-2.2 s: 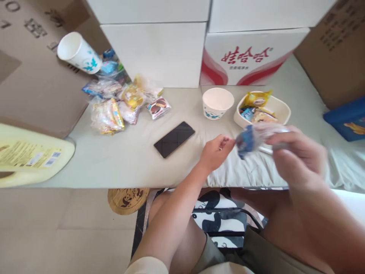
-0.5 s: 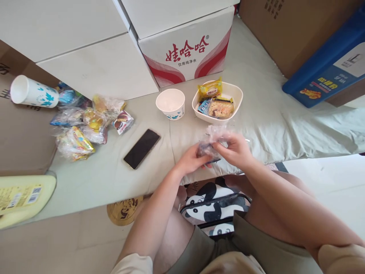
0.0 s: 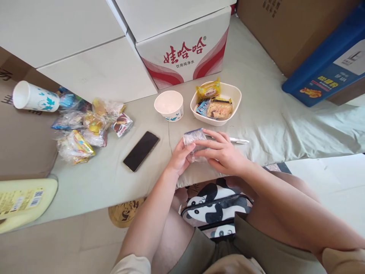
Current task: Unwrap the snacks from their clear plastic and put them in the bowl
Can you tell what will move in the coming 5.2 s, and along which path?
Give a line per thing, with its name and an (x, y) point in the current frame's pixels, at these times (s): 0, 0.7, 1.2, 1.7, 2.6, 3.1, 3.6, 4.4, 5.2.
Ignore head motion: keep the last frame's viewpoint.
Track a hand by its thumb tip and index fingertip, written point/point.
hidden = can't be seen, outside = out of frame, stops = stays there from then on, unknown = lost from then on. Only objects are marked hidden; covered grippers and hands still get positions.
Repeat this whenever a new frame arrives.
blue snack packet: (194, 139) (188, 137) (190, 137) (190, 138) (189, 138) (185, 137) (187, 138) (197, 145) (203, 161)
clear plastic wrap: (195, 144) (192, 140) (192, 140) (192, 141) (191, 141) (187, 140) (190, 140) (201, 148) (201, 153)
white-handled knife: (236, 140) (210, 140) (207, 143) (207, 145) (208, 149) (206, 150) (230, 127) stops
left hand: (195, 142)/(195, 136) (195, 144)/(186, 135) (196, 144)/(188, 137) (197, 144)/(189, 138) (194, 143)/(187, 137) (189, 142)/(183, 136) (191, 143)/(185, 136) (195, 147)/(193, 140) (185, 150)/(187, 138)
right hand: (209, 152)/(196, 153) (211, 141)/(204, 138) (205, 145)/(201, 141) (204, 145)/(205, 143) (204, 149)/(204, 147) (205, 149)/(205, 148) (214, 140)/(210, 129) (209, 147)/(206, 146) (212, 142)/(210, 141)

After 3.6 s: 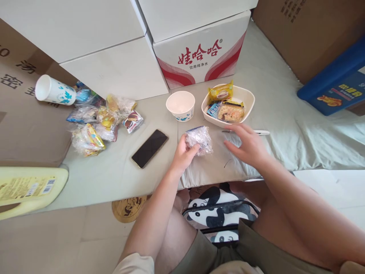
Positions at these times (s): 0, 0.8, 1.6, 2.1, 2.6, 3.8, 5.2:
blue snack packet: (197, 139) (207, 146) (214, 163) (212, 151) (207, 149) (204, 150) (206, 147)
clear plastic wrap: (200, 141) (211, 149) (212, 154) (207, 145) (203, 144) (203, 151) (207, 142)
left hand: (202, 144)/(195, 136) (206, 148)/(203, 141) (196, 149)/(198, 138) (202, 144)/(203, 136) (198, 139)/(199, 136) (194, 138)/(199, 139) (205, 145)/(201, 136)
right hand: (224, 142)/(221, 131) (220, 148)/(216, 148) (225, 144)/(222, 142) (213, 153)/(211, 145) (213, 158)/(213, 158) (213, 163)/(214, 169) (211, 155)/(208, 143)

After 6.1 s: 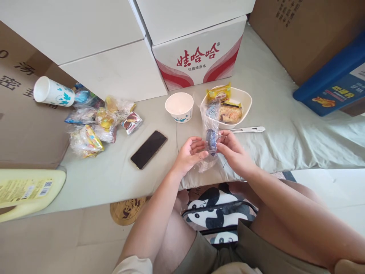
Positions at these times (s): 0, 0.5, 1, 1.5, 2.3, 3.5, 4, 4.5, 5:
blue snack packet: (212, 141) (223, 142) (231, 137) (230, 147) (230, 150) (226, 154) (223, 149) (226, 147) (209, 155)
clear plastic wrap: (209, 137) (207, 143) (204, 146) (200, 148) (202, 154) (203, 153) (192, 149) (192, 144) (168, 148)
left hand: (210, 154)/(203, 142) (194, 140)/(192, 144) (183, 136)/(181, 140) (175, 135)/(173, 139) (182, 138)/(179, 142) (191, 143)/(190, 148) (164, 133)/(161, 137) (165, 133)/(163, 137) (126, 138)/(129, 145)
right hand: (215, 144)/(216, 137) (222, 138)/(220, 135) (240, 129)/(225, 134) (242, 128)/(224, 131) (237, 129)/(222, 135) (229, 136)/(219, 139) (230, 143)/(221, 130) (228, 133)/(226, 135) (214, 154)/(208, 140)

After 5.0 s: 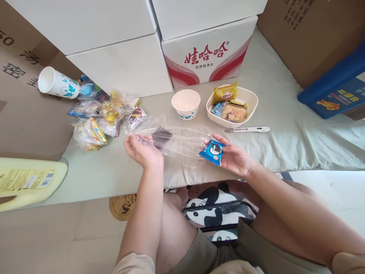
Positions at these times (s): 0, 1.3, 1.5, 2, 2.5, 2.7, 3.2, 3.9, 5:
blue snack packet: (213, 152) (219, 117) (227, 90) (220, 98) stops
clear plastic wrap: (174, 142) (170, 151) (170, 151) (176, 176) (191, 165) (198, 158) (194, 165) (192, 161) (192, 166)
left hand: (133, 131)/(135, 138) (144, 139)/(142, 145) (146, 138)/(143, 145) (165, 152)/(162, 157) (173, 136)/(174, 141) (170, 129)/(173, 128) (173, 136)/(169, 127) (165, 132)/(165, 130) (180, 137)/(178, 136)
right hand: (220, 150)/(214, 137) (212, 120)/(219, 109) (226, 101)/(236, 85) (180, 165)/(176, 140) (199, 145)/(194, 131) (211, 135)/(210, 124) (203, 141)/(198, 139) (205, 141)/(202, 138) (209, 136)/(211, 135)

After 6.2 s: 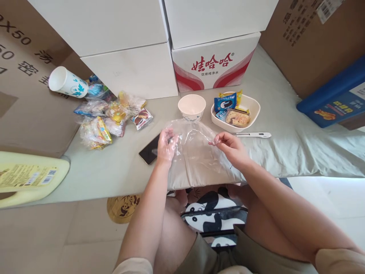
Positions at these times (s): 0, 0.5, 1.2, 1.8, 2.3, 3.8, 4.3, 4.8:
clear plastic wrap: (194, 142) (196, 143) (196, 149) (199, 149) (204, 168) (202, 156) (202, 159) (204, 161)
left hand: (177, 133)/(172, 131) (181, 142)/(170, 124) (176, 138)/(174, 140) (168, 129)/(164, 137) (191, 140)/(187, 145) (196, 139)/(197, 141) (184, 134)/(185, 142) (194, 140)/(190, 145)
right hand: (213, 143)/(215, 142) (217, 145)/(213, 137) (216, 143)/(218, 149) (225, 131)/(225, 138) (208, 159)/(206, 164) (207, 145)/(201, 140) (216, 144)/(216, 152) (209, 147)/(211, 139)

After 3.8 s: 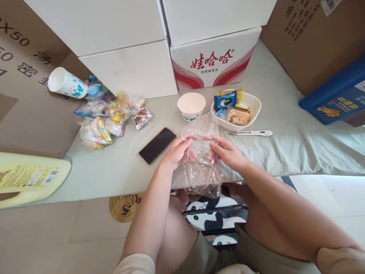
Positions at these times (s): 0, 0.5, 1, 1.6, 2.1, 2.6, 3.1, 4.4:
clear plastic wrap: (201, 155) (202, 158) (204, 161) (202, 164) (203, 159) (201, 155) stops
left hand: (196, 139)/(197, 140) (183, 134)/(184, 141) (193, 140)/(190, 144) (200, 145)/(196, 146) (196, 144)/(192, 143) (197, 144)/(192, 137) (194, 140)/(190, 140) (188, 136)/(186, 140)
right hand: (207, 144)/(200, 139) (216, 143)/(215, 152) (209, 146)/(211, 138) (206, 148)/(206, 145) (207, 148)/(209, 135) (207, 148)/(210, 147) (206, 149)/(209, 149) (213, 141)/(215, 146)

